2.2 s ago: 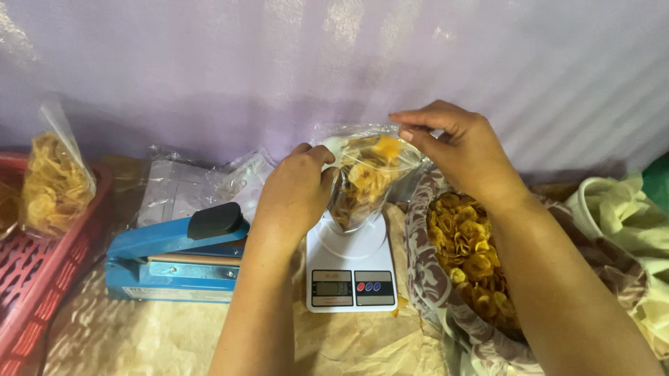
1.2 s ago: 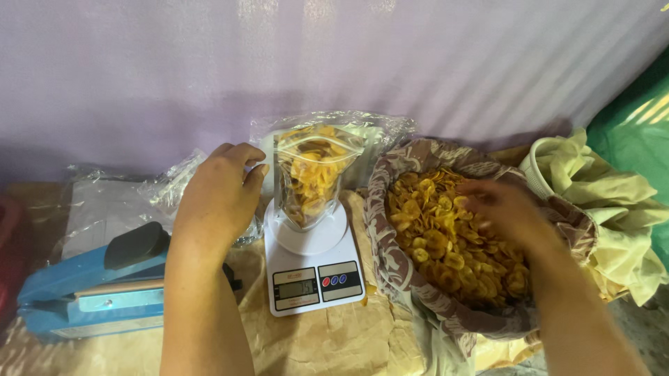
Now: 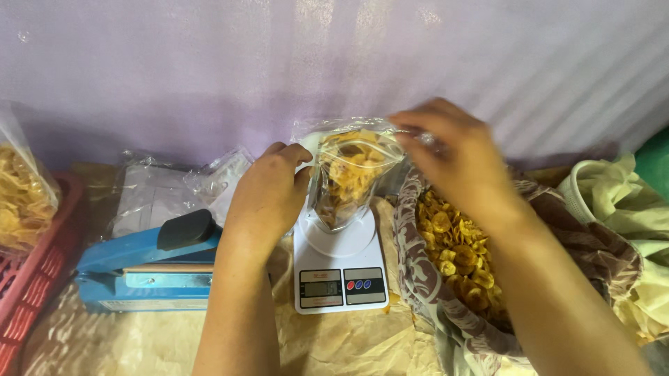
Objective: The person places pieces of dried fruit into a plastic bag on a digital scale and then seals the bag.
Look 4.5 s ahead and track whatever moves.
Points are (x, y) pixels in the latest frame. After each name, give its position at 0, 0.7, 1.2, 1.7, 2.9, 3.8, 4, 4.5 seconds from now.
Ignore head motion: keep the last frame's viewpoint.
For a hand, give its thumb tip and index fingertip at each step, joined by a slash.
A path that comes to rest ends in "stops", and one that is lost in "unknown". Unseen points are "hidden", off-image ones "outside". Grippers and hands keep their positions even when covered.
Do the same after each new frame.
right hand: (398, 139)/(390, 124) (468, 266)/(473, 230) (518, 240)/(505, 227) (456, 246)/(468, 233) (390, 128)/(381, 119) (479, 256)/(473, 235) (509, 240)/(506, 229) (461, 251)/(467, 235)

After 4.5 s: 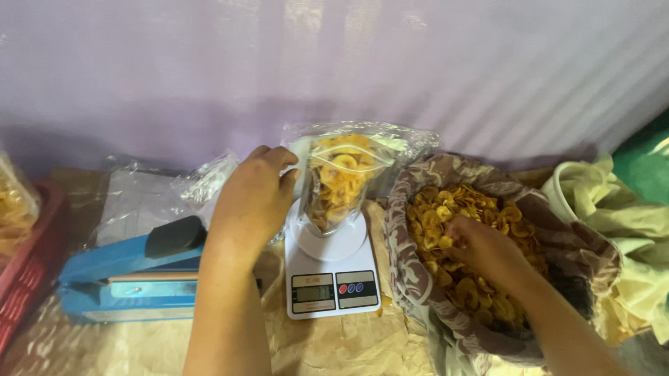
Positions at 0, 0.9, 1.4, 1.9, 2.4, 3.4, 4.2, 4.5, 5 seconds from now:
right hand: (448, 253)/(454, 237) (434, 183)/(431, 174) (444, 245)/(439, 221) (392, 129)/(393, 124) (476, 220)/(484, 205) (468, 256)/(465, 239) (420, 138)/(416, 128) (359, 138)/(350, 123) (440, 268)/(441, 222)

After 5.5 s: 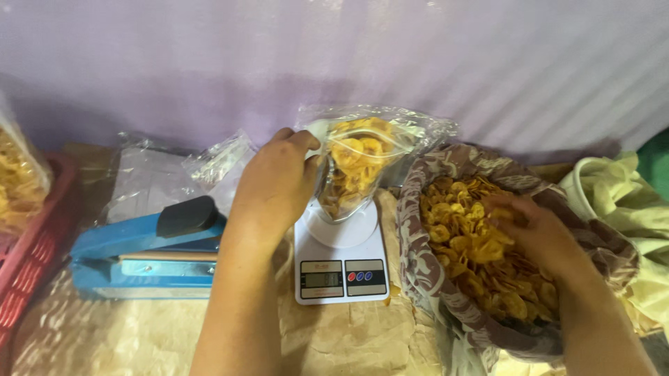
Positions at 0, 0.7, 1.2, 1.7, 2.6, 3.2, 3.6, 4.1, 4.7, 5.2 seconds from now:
yellow banana chip: hidden hidden hidden hidden hidden (421, 119) (363, 135) (363, 135) hidden hidden
right hand: (494, 223)/(489, 199) (503, 225)/(493, 206) (478, 155)/(473, 142) (456, 146)/(454, 133) (485, 222)/(473, 214) (433, 120)/(428, 105) (463, 152)/(459, 141) (457, 239)/(461, 233) (408, 113)/(405, 99) (391, 169)/(389, 169)

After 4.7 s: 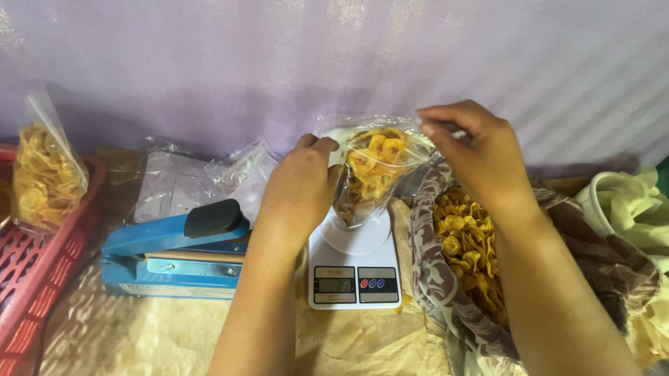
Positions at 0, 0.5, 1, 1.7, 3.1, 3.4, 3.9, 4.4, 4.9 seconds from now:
left hand: (337, 169)/(333, 148) (342, 162)/(338, 156) (352, 156)/(354, 149) (381, 185)/(372, 147) (369, 163)/(359, 121) (373, 160)/(360, 121) (369, 158)/(362, 121) (364, 153)/(361, 118) (364, 154)/(362, 120)
right hand: (427, 127)/(424, 113) (407, 180)/(405, 180) (414, 178)/(410, 179) (404, 182)/(400, 170) (501, 241)/(498, 231) (488, 260)/(482, 254) (502, 224)/(492, 213) (437, 140)/(430, 124) (501, 273)/(497, 264)

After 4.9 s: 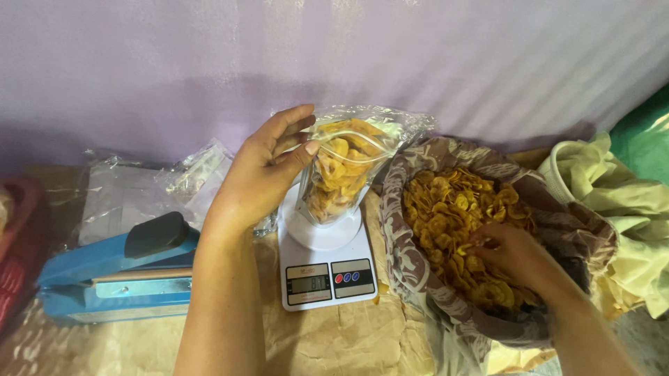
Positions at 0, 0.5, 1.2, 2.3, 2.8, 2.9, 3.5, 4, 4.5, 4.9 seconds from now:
yellow banana chip: (466, 249) (424, 128) hidden hidden hidden hidden hidden hidden hidden hidden
yellow banana chip: hidden hidden hidden hidden (485, 213) (480, 190) hidden hidden hidden hidden
left hand: (316, 147)/(312, 111) (323, 147)/(316, 111) (307, 135)/(308, 101) (298, 134)/(297, 101) (297, 134)/(296, 101) (298, 134)/(297, 102) (301, 138)/(297, 104) (300, 134)/(296, 99) (298, 134)/(293, 97) (314, 156)/(311, 139)
right hand: (474, 251)/(470, 242) (437, 141)/(427, 118) (462, 263)/(467, 228) (495, 223)/(483, 207) (490, 214)/(483, 201) (495, 193)/(489, 181) (394, 127)/(388, 108) (457, 263)/(462, 233) (468, 238)/(467, 223) (392, 169)/(387, 156)

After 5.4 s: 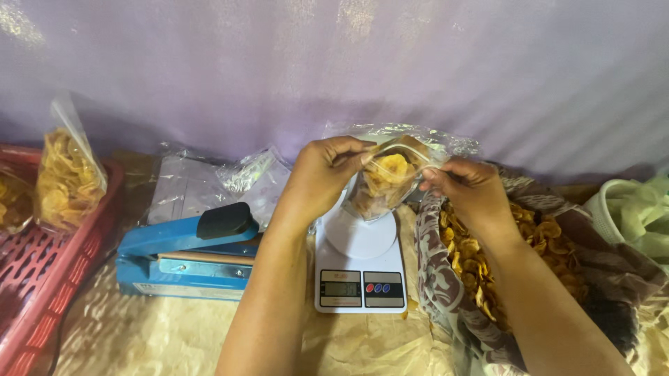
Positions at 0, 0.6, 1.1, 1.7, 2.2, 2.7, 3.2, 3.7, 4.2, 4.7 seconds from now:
clear zip pouch of banana chips: (389, 178) (393, 171) (397, 162) (388, 174) (399, 176) (393, 173) (390, 183) (390, 184) (388, 188) (400, 180)
left hand: (369, 156)/(374, 148) (362, 172)/(361, 167) (359, 171)/(357, 170) (357, 181)/(355, 175) (387, 212)/(374, 143) (390, 192)/(390, 155) (392, 200)/(388, 136) (390, 196)/(389, 133) (389, 200)/(394, 148) (394, 199)/(395, 155)
right hand: (425, 174)/(421, 171) (421, 179)/(418, 183) (427, 173)/(427, 177) (418, 183)/(416, 183) (401, 202)/(411, 176) (398, 197)/(404, 173) (420, 186)/(421, 157) (423, 185)/(430, 149) (402, 196)/(401, 166) (426, 177)/(424, 170)

